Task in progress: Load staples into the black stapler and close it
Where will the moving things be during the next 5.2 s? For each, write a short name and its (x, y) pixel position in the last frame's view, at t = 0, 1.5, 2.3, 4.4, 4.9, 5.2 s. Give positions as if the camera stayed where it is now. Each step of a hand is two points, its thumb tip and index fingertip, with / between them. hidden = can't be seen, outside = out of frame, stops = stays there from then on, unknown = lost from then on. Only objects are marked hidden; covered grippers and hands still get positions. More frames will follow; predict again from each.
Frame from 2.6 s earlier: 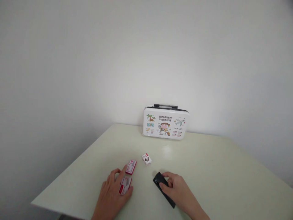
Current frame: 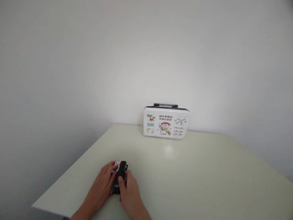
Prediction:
black stapler: (120, 177) (117, 174) (117, 174) (115, 172) (164, 177) (160, 171)
left hand: (115, 173)/(119, 165) (158, 194)/(158, 176) (158, 193)/(158, 176) unknown
right hand: (120, 175)/(119, 174) (165, 194)/(168, 178) (165, 194)/(167, 178) (113, 173)/(122, 154) (157, 179)/(152, 168) (159, 167)/(159, 159)

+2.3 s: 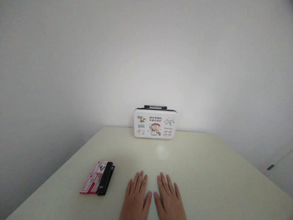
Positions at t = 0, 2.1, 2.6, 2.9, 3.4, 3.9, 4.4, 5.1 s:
black stapler: (106, 178) (104, 177) (154, 177) (151, 172) (157, 170) stops
wide red and white staple box: (95, 184) (95, 184) (95, 184) (95, 184) (95, 184) (130, 197) (156, 195) (154, 195)
right hand: (155, 193)/(157, 177) (101, 178)/(112, 157) (147, 180)/(142, 169) (149, 167)/(149, 159) (182, 172)/(176, 170) (150, 194)/(149, 200) (164, 188)/(165, 188) (162, 189)/(161, 191)

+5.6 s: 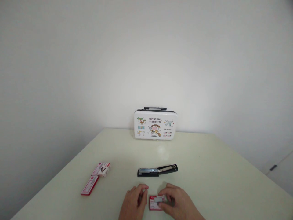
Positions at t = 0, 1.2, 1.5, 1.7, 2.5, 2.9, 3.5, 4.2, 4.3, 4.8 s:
black stapler: (157, 171) (159, 183) (162, 182) (162, 183) (154, 183) (166, 185) (155, 189) stops
wide red and white staple box: (156, 203) (156, 203) (156, 203) (156, 203) (156, 203) (138, 196) stops
narrow pink and white staple box: (90, 185) (90, 185) (90, 185) (90, 185) (90, 185) (90, 185) (90, 185) (126, 196) (131, 193) (145, 193)
silver strip of staples: (158, 199) (150, 185) (146, 185) (150, 184) hidden hidden hidden hidden hidden hidden
left hand: (146, 191)/(148, 188) (146, 196)/(147, 186) (146, 195)/(147, 186) (146, 195)/(147, 185) (141, 187)/(144, 181) (139, 210)/(150, 187) (141, 201)/(138, 175) (124, 209)/(128, 187) (130, 207)/(133, 185) (146, 201)/(144, 175)
right hand: (163, 205)/(158, 198) (155, 187)/(152, 184) (153, 195)/(150, 187) (171, 188)/(171, 194) (156, 186)/(155, 183) (163, 180)/(163, 177) (153, 185)/(155, 179) (153, 185)/(156, 181) stops

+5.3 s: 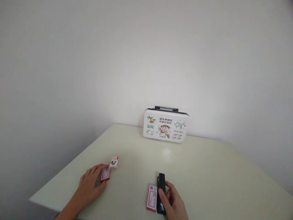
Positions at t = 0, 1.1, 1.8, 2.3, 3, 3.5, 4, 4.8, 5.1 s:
black stapler: (161, 193) (164, 194) (164, 197) (164, 196) (164, 196) (198, 185) (212, 184) stops
wide red and white staple box: (151, 210) hidden hidden hidden hidden (192, 200) (207, 197) stops
narrow pink and white staple box: (152, 197) (152, 197) hidden hidden hidden (191, 198) (205, 194) stops
narrow pink and white staple box: (106, 174) (152, 198) (154, 200) (153, 201) (156, 203) (190, 187) (205, 185) (207, 186) (207, 186)
small white box with black picture: (114, 163) (114, 163) (114, 163) (129, 166) (154, 182) (184, 172) (197, 171) stops
left hand: (103, 179)/(108, 166) (152, 219)/(157, 186) outside/(157, 181) (129, 163)/(129, 163) (153, 186)/(154, 180) (184, 173)/(178, 170) (197, 170)/(190, 167) (148, 196)/(150, 180) (149, 196)/(151, 180)
right hand: (161, 189)/(163, 184) (162, 189)/(162, 184) (162, 193)/(162, 187) (161, 218)/(162, 189) (166, 215)/(161, 192) (192, 202)/(188, 191) (216, 200)/(220, 180) (163, 198)/(165, 182) (163, 198)/(164, 182)

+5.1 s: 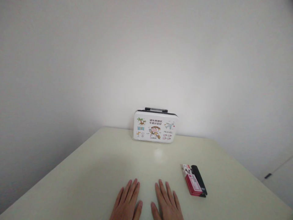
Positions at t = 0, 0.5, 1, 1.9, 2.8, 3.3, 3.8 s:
black stapler: (199, 180) (199, 180) (199, 180) (199, 180) (199, 180) (185, 183) (154, 188)
wide red and white staple box: (195, 194) (195, 194) (195, 194) (195, 194) (186, 196) (180, 198) hidden
narrow pink and white staple box: (194, 191) (194, 191) (194, 191) (194, 191) (185, 194) (179, 196) hidden
narrow pink and white staple box: (194, 183) (194, 183) (194, 183) (194, 183) (194, 183) (180, 186) (140, 192)
small white box with black picture: (187, 170) (187, 170) (187, 170) (187, 170) (187, 170) (174, 172) (141, 176)
left hand: (139, 202)/(141, 185) (138, 202)/(141, 185) (138, 202)/(141, 185) (138, 202)/(141, 185) (138, 202)/(140, 185) (138, 202)/(140, 184) (140, 192)/(136, 175)
right hand: (154, 202)/(155, 185) (154, 203)/(155, 185) (154, 203)/(155, 185) (154, 203)/(155, 185) (188, 187)/(187, 174) (186, 180)/(184, 170) (155, 186)/(159, 177)

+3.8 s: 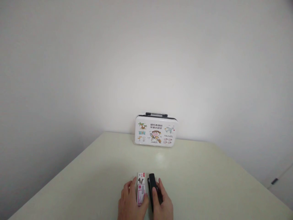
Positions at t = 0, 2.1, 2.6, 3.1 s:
black stapler: (154, 190) (150, 192) (162, 196) (162, 196)
narrow pink and white staple box: (141, 194) (125, 178) stops
small white box with black picture: (141, 179) (140, 170) stops
right hand: (155, 188)/(159, 180) (148, 184)/(149, 186) (169, 204)/(169, 217) (160, 204)/(162, 207)

